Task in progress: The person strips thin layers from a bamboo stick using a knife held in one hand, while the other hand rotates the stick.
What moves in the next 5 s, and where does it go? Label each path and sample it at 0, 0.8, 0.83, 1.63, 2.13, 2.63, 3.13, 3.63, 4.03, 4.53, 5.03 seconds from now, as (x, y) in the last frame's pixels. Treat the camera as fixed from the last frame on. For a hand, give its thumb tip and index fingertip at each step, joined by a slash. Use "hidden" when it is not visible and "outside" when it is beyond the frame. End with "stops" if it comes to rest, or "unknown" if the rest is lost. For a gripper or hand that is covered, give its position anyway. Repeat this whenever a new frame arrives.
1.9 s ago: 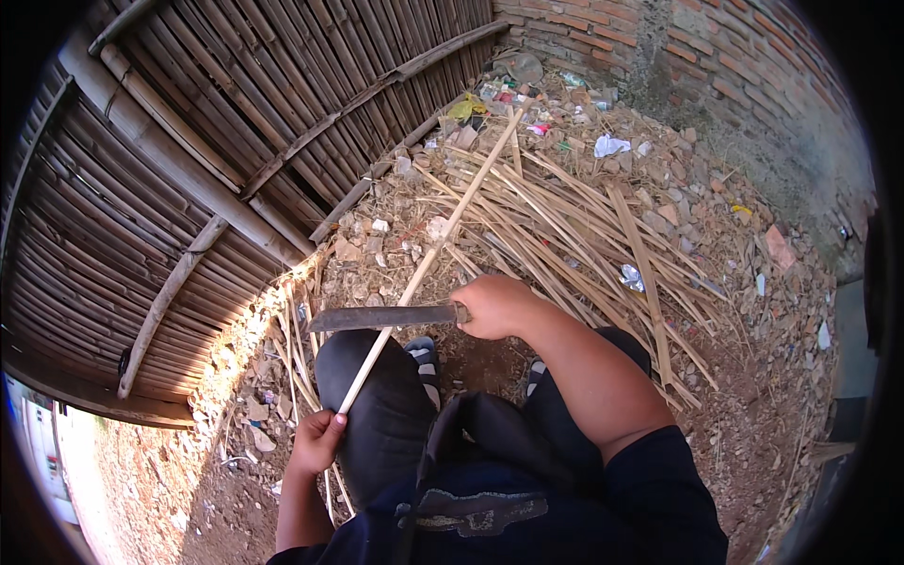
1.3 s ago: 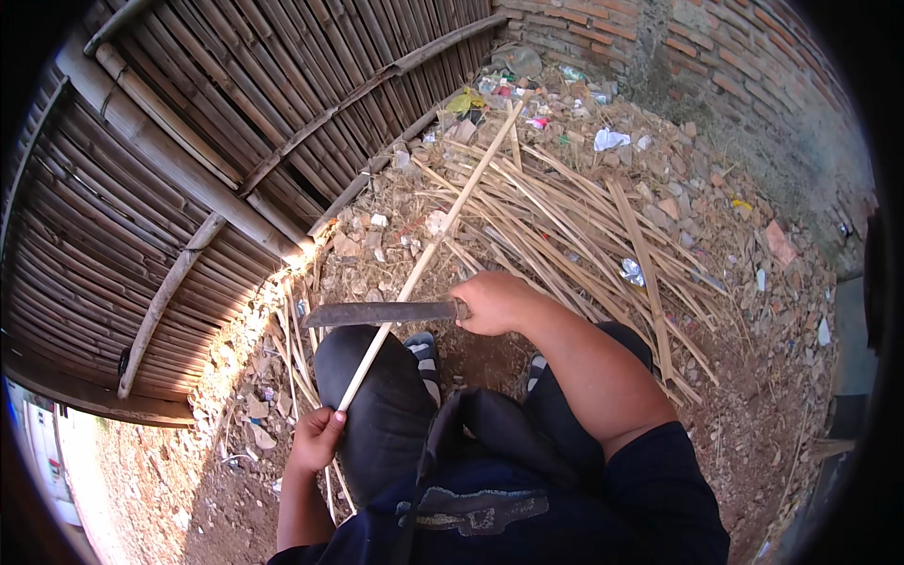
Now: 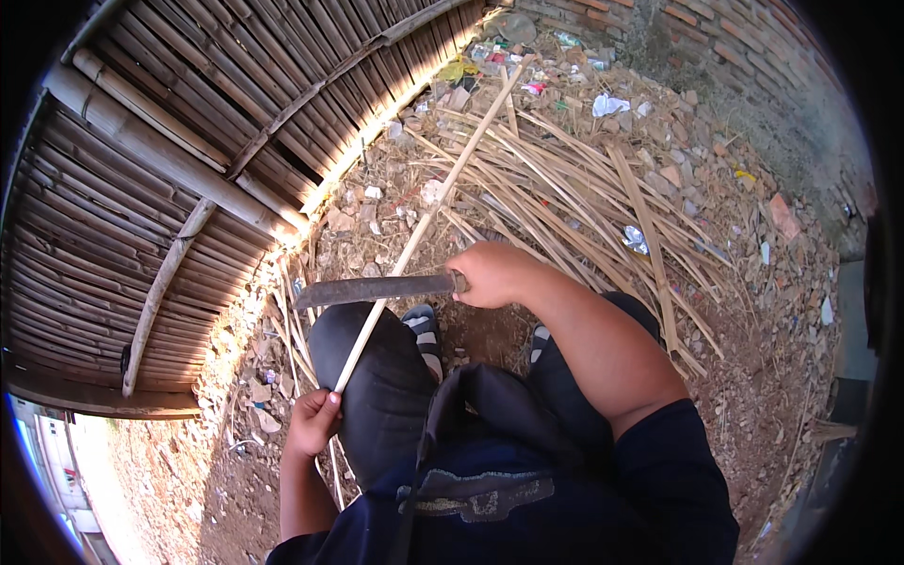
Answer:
long dark steel knife: (391, 287) (404, 263) (403, 266) (415, 242) (409, 253) (397, 289) (392, 306) (390, 296) (401, 259) (398, 270) (405, 246)
right hand: (458, 298)/(459, 283) (480, 279)/(472, 268) (478, 281)/(471, 270) (482, 277)/(477, 262) (483, 280)/(477, 265) (475, 296)/(470, 282) (470, 304)/(464, 289) (466, 298)/(460, 280) (475, 281)/(472, 270) (474, 284)/(469, 273) (478, 274)/(474, 261)

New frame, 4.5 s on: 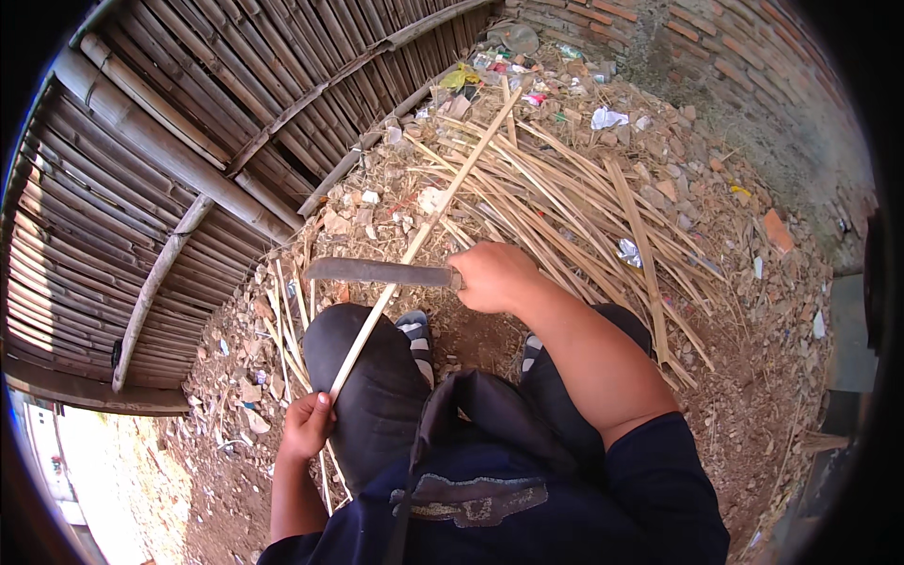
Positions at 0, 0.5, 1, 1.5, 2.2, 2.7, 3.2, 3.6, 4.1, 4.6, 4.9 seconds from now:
long dark steel knife: (395, 274) (404, 251) (416, 237) (390, 280) (391, 280) (391, 281) (390, 280) (391, 280) (391, 280) (390, 279) (384, 268)
right hand: (471, 290)/(466, 279) (475, 281)/(472, 268) (486, 271)/(480, 260) (461, 298)/(462, 286) (462, 297)/(463, 283) (461, 296)/(463, 282) (459, 296)/(464, 282) (460, 298)/(463, 282) (457, 299)/(462, 284) (455, 300)/(460, 283) (440, 313)/(443, 289)

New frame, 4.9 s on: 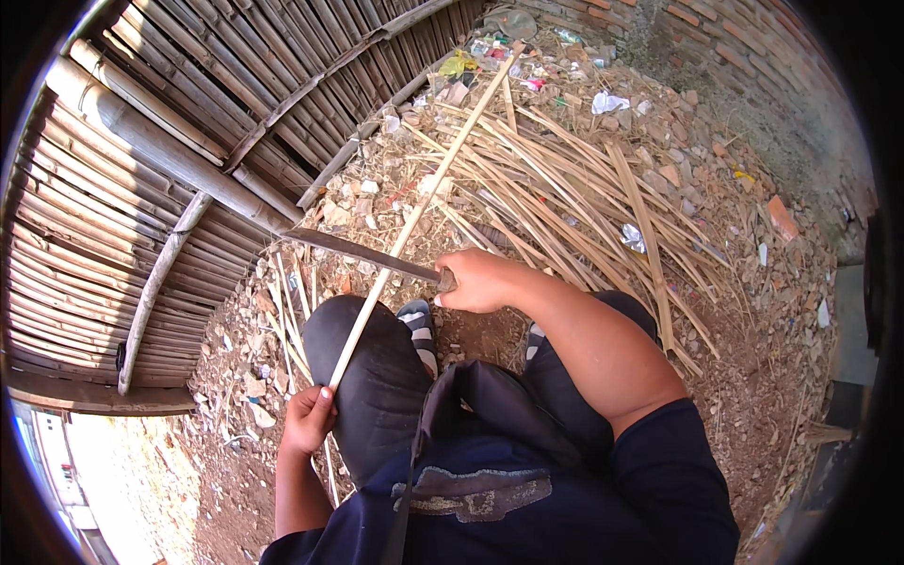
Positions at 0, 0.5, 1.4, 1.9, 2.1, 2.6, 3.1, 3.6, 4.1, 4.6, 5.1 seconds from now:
long dark steel knife: (381, 258) (375, 296) (380, 293) (392, 276) (390, 279) (392, 267) (391, 267) (394, 266) (385, 289) (384, 278) (392, 265)
right hand: (439, 303)/(442, 278) (453, 301)/(449, 283) (455, 298)/(453, 279) (467, 289)/(471, 269) (466, 292)/(466, 271) (465, 285)/(464, 270) (461, 284)/(459, 270) (465, 284)/(462, 268) (461, 292)/(459, 277) (458, 291)/(457, 275) (464, 285)/(460, 268)

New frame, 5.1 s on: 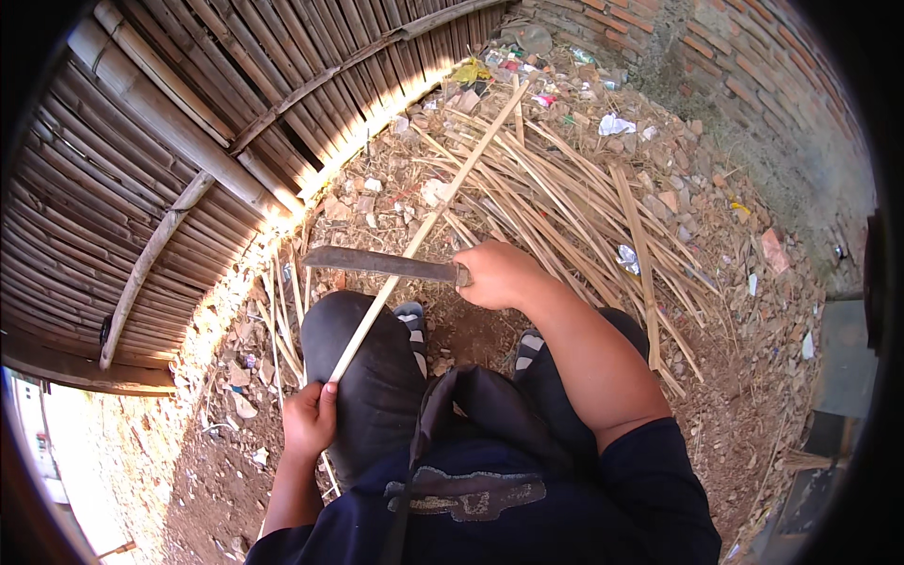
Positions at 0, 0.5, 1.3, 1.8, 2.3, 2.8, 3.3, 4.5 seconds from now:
long dark steel knife: (397, 266) (404, 249) (395, 267) (402, 257) (400, 262) stops

